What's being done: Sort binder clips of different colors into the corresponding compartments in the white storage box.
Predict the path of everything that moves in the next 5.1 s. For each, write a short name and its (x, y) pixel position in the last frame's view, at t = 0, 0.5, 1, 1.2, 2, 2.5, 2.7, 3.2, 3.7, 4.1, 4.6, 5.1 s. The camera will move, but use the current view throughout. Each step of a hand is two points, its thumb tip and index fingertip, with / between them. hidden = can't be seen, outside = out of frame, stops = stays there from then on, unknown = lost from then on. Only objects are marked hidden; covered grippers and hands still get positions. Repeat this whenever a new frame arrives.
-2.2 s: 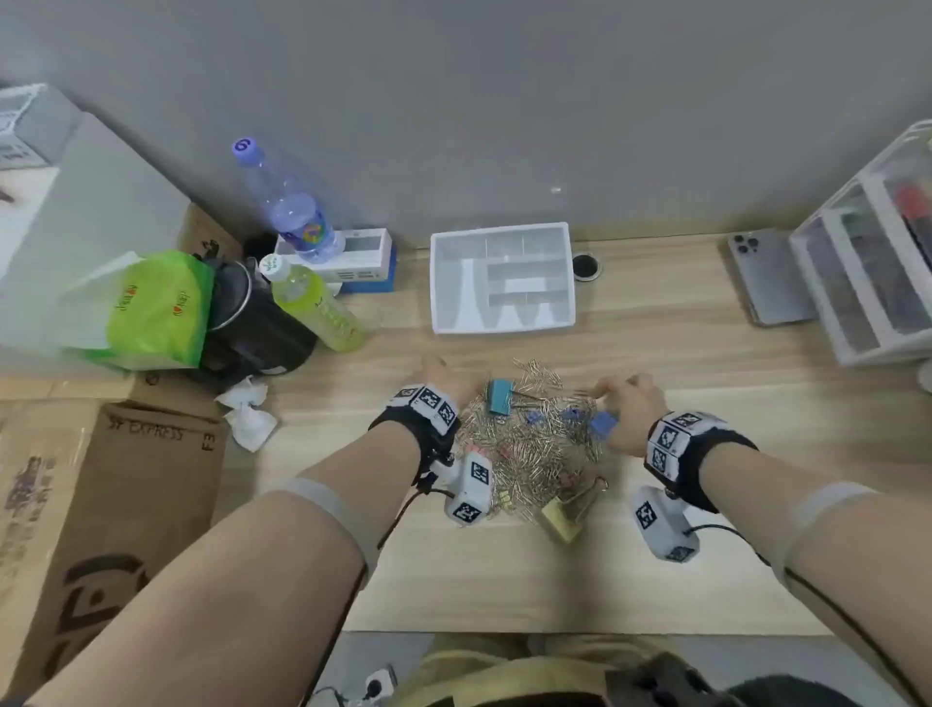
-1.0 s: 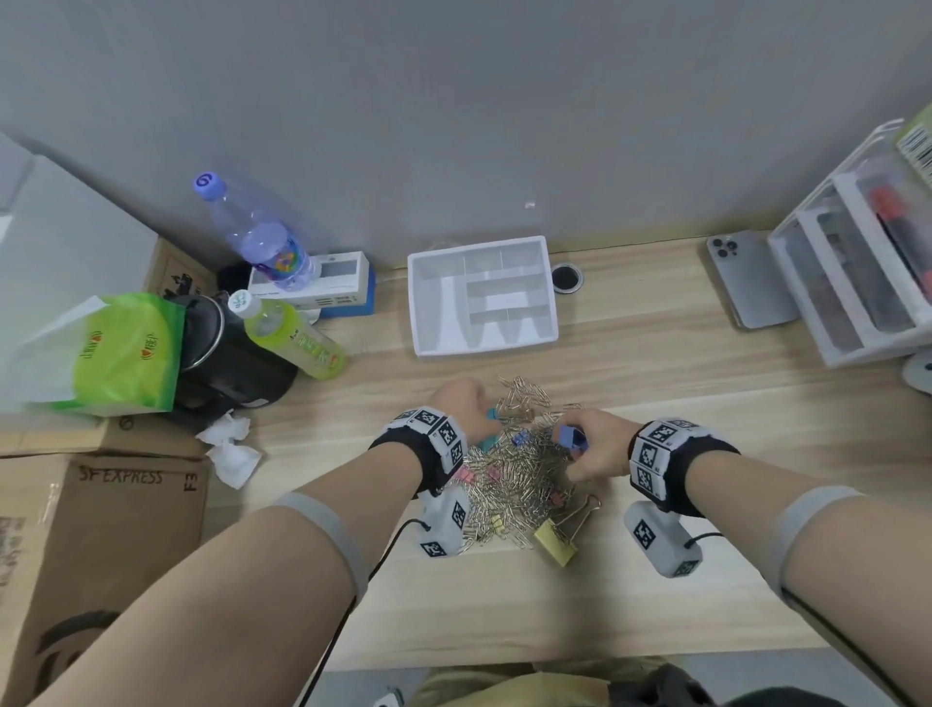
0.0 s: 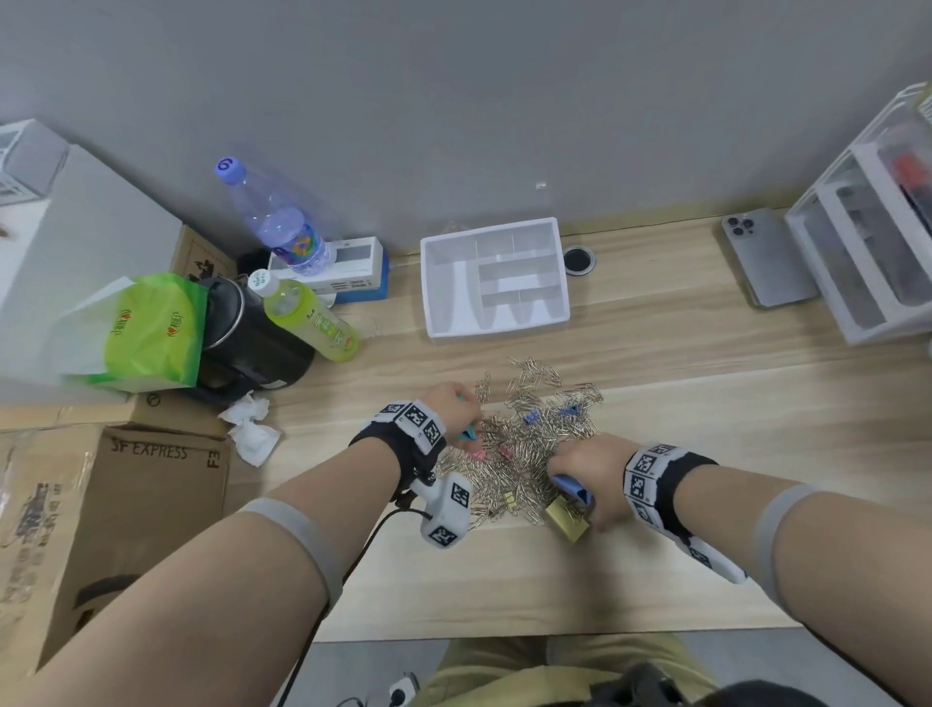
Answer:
large teal binder clip: (469, 433) (457, 438) (472, 454) (483, 463) (480, 447) (469, 397) (461, 378) (462, 363) (456, 349) (458, 350) (454, 344) (467, 343)
large blue binder clip: (574, 490) (574, 483) (563, 442) (564, 432) (544, 406) (540, 318) (548, 291) (532, 276) stops
large yellow binder clip: (566, 518) (554, 505) (533, 475) (523, 462) (514, 437) (502, 389) (494, 368) (494, 355) (487, 339) (481, 334) (471, 331) (470, 329)
left hand: (479, 417)/(479, 412) (486, 415)/(475, 438) (519, 437)/(499, 462) (535, 443)/(506, 471) (529, 412)/(508, 459) (517, 362)/(485, 404) (501, 343)/(473, 380) (499, 329)/(478, 369) (489, 306)/(475, 353) (478, 309)/(480, 349) (485, 320)/(479, 333) (481, 326)/(481, 337)
right hand: (600, 522)/(570, 490) (583, 502)/(580, 485) (554, 472)/(563, 464) (552, 464)/(564, 471) (533, 443)/(539, 436) (552, 323)/(556, 330) (558, 266)/(542, 273) (543, 257)/(536, 268) (510, 287)/(506, 288) (505, 314)/(505, 334) (512, 336)/(484, 328) (503, 332)/(484, 331)

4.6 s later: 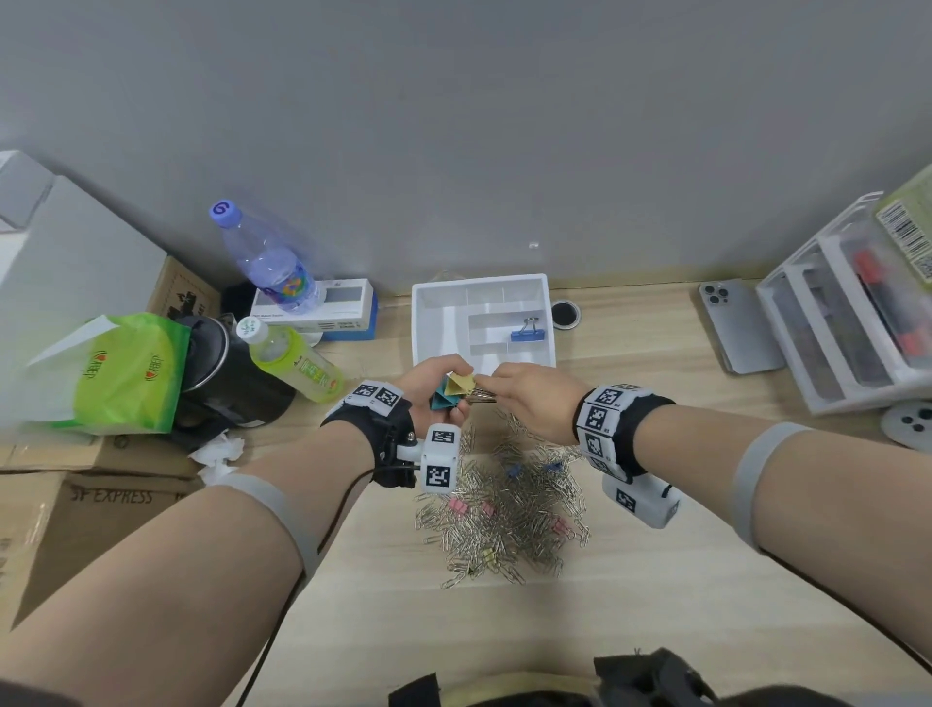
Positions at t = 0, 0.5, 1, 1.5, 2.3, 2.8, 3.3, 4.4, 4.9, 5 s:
large teal binder clip: (443, 399) (456, 398) (494, 343) (492, 330) (487, 340) stops
large yellow binder clip: (460, 385) (459, 382) (485, 329) (476, 323) (486, 330) stops
left hand: (475, 378)/(468, 390) (471, 383)/(470, 392) (472, 330)/(474, 350) (471, 320)/(481, 336) (461, 368)/(464, 385) (470, 440)/(468, 454) (460, 455)/(457, 472) (454, 512)/(466, 495) (476, 472)/(473, 490) (495, 495)/(487, 491)
right hand: (502, 397)/(474, 386) (493, 393)/(474, 389) (518, 324)/(512, 326) (493, 303)/(501, 309) (504, 356)/(494, 346) (555, 469)/(540, 464) (520, 481)/(513, 466) (517, 454)/(537, 474) (554, 545)/(573, 521) (550, 536)/(573, 522)

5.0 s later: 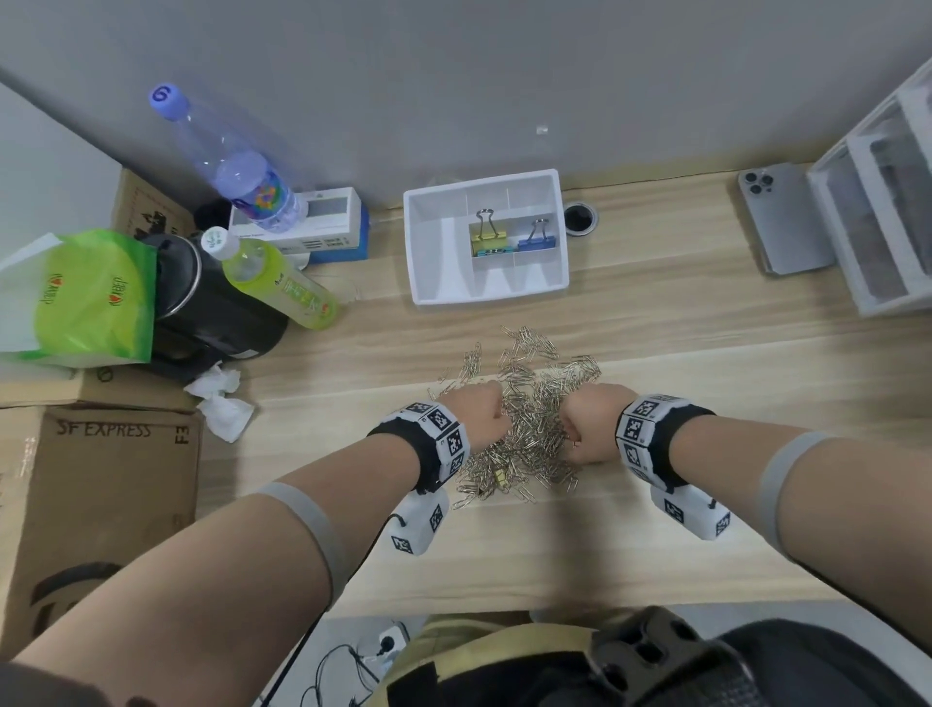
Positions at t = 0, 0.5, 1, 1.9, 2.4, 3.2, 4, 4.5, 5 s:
small blue binder clip: hidden hidden hidden (559, 275) (538, 271) (541, 279) stops
small yellow binder clip: (501, 475) (501, 475) (501, 475) (501, 475) (501, 475) (499, 475) (503, 475) (494, 463) (516, 380)
left hand: (504, 416)/(495, 413) (513, 423)/(505, 422) (495, 398)/(504, 407) (483, 287)/(479, 291) (497, 286)/(493, 275) (491, 482)/(487, 457) (482, 476)/(493, 465) (466, 469)/(464, 472) (506, 397)/(494, 371)
right hand: (563, 455)/(587, 441) (582, 456)/(591, 443) (550, 421)/(566, 426) (542, 281)/(539, 273) (533, 272)/(524, 252) (532, 382)/(520, 374) (521, 469)/(511, 453) (491, 476)/(489, 468) (524, 402)/(505, 381)

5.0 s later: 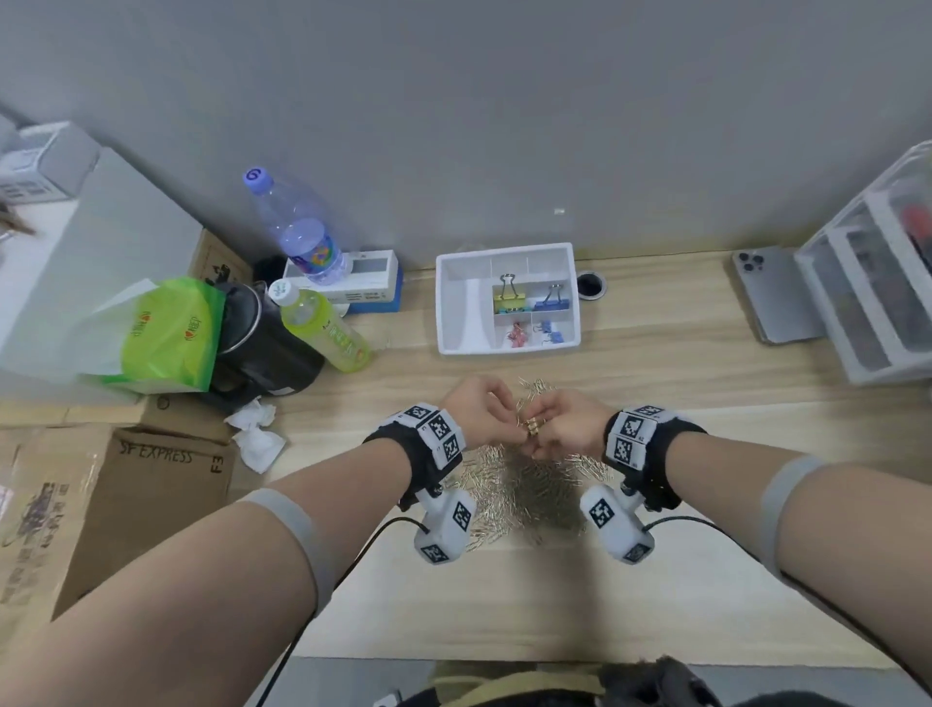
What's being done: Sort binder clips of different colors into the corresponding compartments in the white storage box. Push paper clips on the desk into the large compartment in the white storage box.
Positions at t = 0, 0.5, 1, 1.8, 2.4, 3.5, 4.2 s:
left hand: (523, 439)/(512, 415) (540, 362)/(518, 351) (495, 399)/(479, 403) (485, 416)/(480, 379) (510, 452)/(511, 438) (476, 464)/(454, 419) (463, 487)/(436, 454)
right hand: (539, 445)/(522, 425) (554, 317)/(550, 309) (515, 267)/(511, 262) (538, 371)/(531, 362) (535, 456)/(518, 439) (545, 434)/(543, 392) (508, 459)/(496, 421)

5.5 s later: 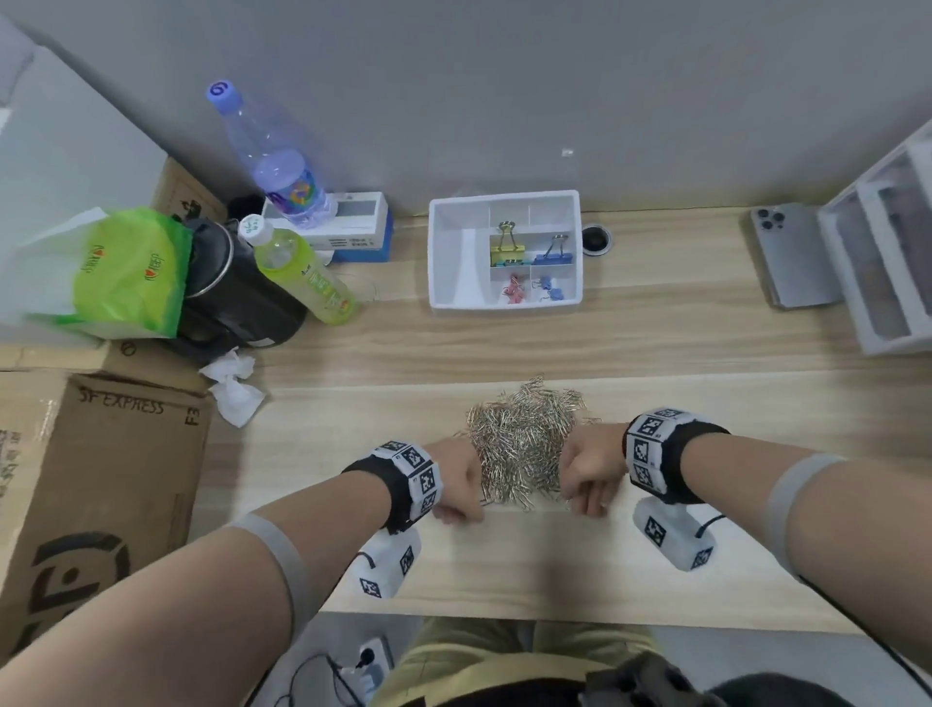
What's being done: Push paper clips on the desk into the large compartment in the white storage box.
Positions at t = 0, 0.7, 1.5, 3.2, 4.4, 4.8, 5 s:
white storage box: (505, 251) (505, 251) (506, 252) (400, 385) (413, 390) stops
pile of silver paper clips: (523, 443) (529, 426) (529, 432) (517, 441) (501, 454) (503, 460) (509, 464)
left hand: (477, 515)/(465, 510) (514, 515)/(521, 511) (468, 366)/(468, 380) (387, 462)/(379, 461) (337, 456)/(329, 429) (335, 457)/(331, 437) (342, 452)/(341, 446)
right hand: (568, 495)/(573, 501) (549, 502)/(527, 511) (569, 301)/(581, 297) (506, 397)/(519, 345) (478, 476)/(475, 411) (500, 439)/(492, 424) (509, 439)/(502, 423)

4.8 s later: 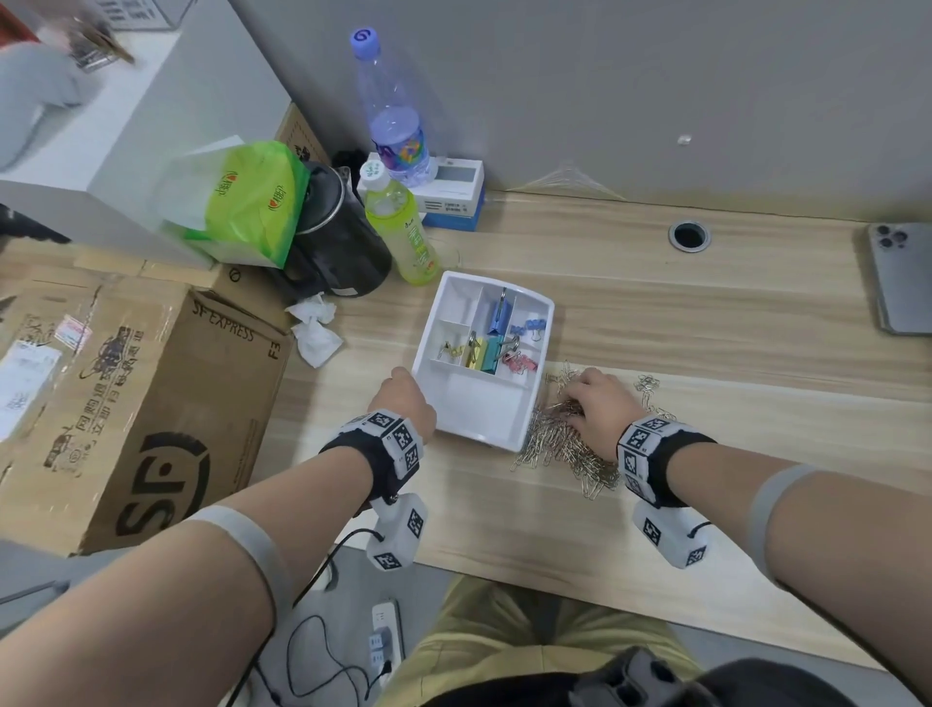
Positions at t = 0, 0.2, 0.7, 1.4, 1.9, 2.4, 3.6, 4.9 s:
handful of silver paper clips: hidden (582, 408) (541, 396) (476, 416) stops
left hand: (406, 408)/(404, 389) (414, 404)/(412, 399) (421, 399)/(420, 399) (423, 400)/(414, 399) (426, 397)/(414, 392) (424, 395)/(416, 395) (422, 395)/(415, 396) (412, 395)/(404, 399)
right hand: (568, 418)/(561, 402) (579, 418)/(572, 402) (529, 411)/(524, 391) (516, 410)/(483, 404) (636, 461)/(646, 362) (600, 455)/(588, 393) (568, 422)/(552, 422) (569, 378)/(560, 352)

